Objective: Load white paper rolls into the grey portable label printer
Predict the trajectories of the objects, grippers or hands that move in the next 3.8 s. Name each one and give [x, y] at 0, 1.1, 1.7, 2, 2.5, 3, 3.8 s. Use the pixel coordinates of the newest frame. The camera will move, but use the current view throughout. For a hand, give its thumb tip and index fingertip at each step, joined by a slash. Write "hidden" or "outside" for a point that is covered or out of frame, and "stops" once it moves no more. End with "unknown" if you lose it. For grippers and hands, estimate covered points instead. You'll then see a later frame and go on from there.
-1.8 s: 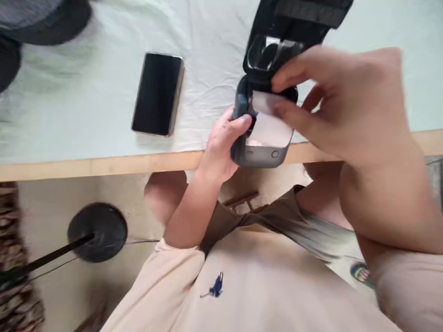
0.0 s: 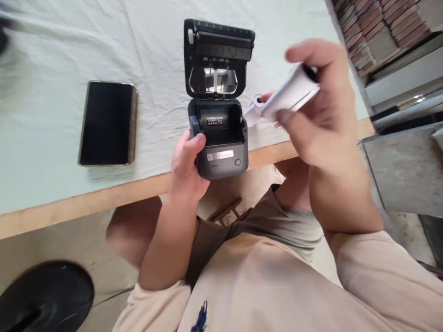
white paper roll with wide black core: hidden [218, 140] [224, 162] [224, 162] [219, 134] [353, 64] [287, 96]
left hand: [202, 127]/[213, 124] [219, 147]/[213, 132] [188, 126]/[200, 129] [189, 123]/[200, 135] [184, 125]/[201, 131] [192, 121]/[203, 126] [197, 123]/[206, 122]

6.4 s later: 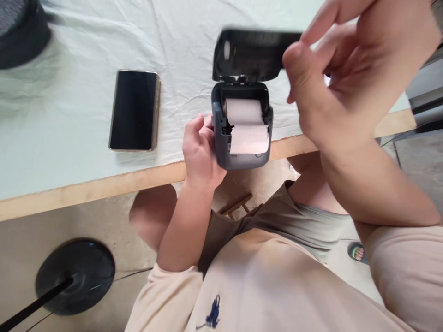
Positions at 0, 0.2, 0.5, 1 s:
white paper roll with narrow core: [244, 113] [244, 113] [245, 117] [303, 81]
left hand: [202, 108]/[225, 116] [201, 98]/[234, 109] [226, 111]/[237, 116] [211, 110]/[228, 111]
right hand: [282, 60]/[279, 65] [250, 114]/[251, 104] [246, 125]/[240, 108] [295, 67]/[299, 46]

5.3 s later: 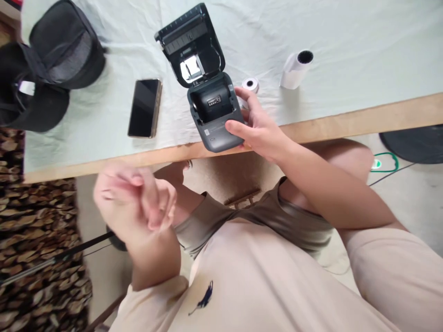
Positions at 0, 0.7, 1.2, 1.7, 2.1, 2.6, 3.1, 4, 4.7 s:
grey portable label printer: [216, 114] [208, 115] [200, 103] [193, 104] [198, 106] [198, 106] [200, 105] [199, 104] [203, 108]
white paper roll with wide black core: [296, 70] [296, 70] [296, 70] [296, 70] [296, 62] [293, 42] [290, 53] [309, 44] [252, 30]
right hand: [221, 122]/[229, 91] [209, 129]/[224, 94] [192, 107]/[222, 79] [266, 53]/[276, 21] [282, 68]/[302, 27] [277, 60]/[296, 30] [275, 68]/[291, 54] [300, 36]/[308, 23] [236, 60]/outside

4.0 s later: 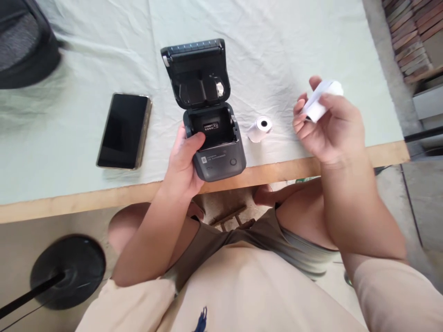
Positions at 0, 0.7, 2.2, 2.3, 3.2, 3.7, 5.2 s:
white paper roll with wide black core: [321, 101] [303, 96] [216, 141] [218, 140] [227, 161] [227, 162] [319, 98]
left hand: [206, 129]/[202, 122] [195, 120]/[206, 123] [219, 147]/[203, 127] [217, 146]/[202, 124] [194, 133]/[198, 133] [194, 137]/[197, 133] [194, 128]/[203, 128]
right hand: [316, 94]/[319, 83] [278, 115]/[304, 60] [221, 81]/[211, 26] [221, 58]/[219, 38] [229, 156]/[215, 128] [236, 144]/[214, 122] [306, 102]/[321, 80]

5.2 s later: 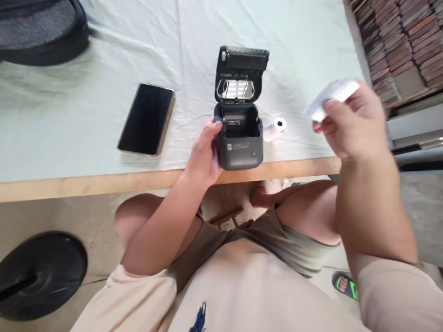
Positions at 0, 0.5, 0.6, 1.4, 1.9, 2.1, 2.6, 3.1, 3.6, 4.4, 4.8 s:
white paper roll with wide black core: [331, 100] [304, 114] stops
white paper roll with narrow core: [275, 128] [275, 128] [275, 128] [281, 109] [242, 133] [240, 135] [244, 154] [246, 157] [239, 131] [304, 121] [277, 134]
left hand: [221, 118]/[230, 118] [224, 118]/[232, 117] [223, 118]/[233, 117] [227, 119]/[233, 115] [229, 120]/[232, 119] [239, 132]/[231, 123] [245, 142]/[230, 117] [224, 123]/[229, 114] [219, 119]/[224, 124] [223, 121]/[230, 122] [223, 120]/[233, 117]
right hand: [319, 104]/[330, 88] [301, 122]/[317, 91] [270, 136]/[274, 114] [265, 134]/[284, 72] [251, 135]/[246, 145] [249, 149]/[249, 153] [249, 120]/[245, 93] [254, 140]/[250, 112] [263, 101]/[270, 95] [298, 123]/[305, 101] [302, 123]/[316, 103]

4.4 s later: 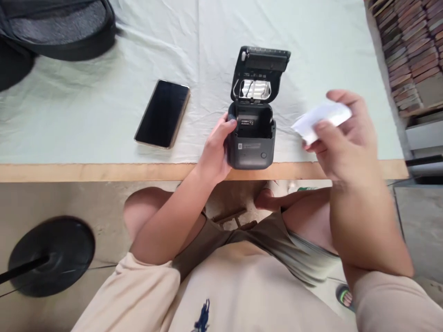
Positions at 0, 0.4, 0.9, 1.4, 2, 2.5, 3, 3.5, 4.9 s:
grey portable label printer: [251, 136] [254, 132] [256, 132] [257, 134] [252, 134] [264, 134] [262, 134] [255, 133] [245, 125]
white paper roll with wide black core: [321, 112] [321, 112] [344, 109] [313, 116] [262, 127] [268, 151] [267, 151] [260, 122] [325, 115]
white paper roll with narrow core: [321, 120] [291, 132] stops
left hand: [238, 115]/[245, 117] [238, 115]/[248, 113] [240, 112]/[249, 112] [245, 118]/[252, 110] [252, 128]/[248, 115] [252, 127]/[253, 112] [240, 122]/[250, 108] [232, 117]/[241, 113] [222, 111]/[237, 116]
right hand: [314, 121]/[323, 100] [317, 122]/[333, 103] [331, 114]/[341, 93] unknown

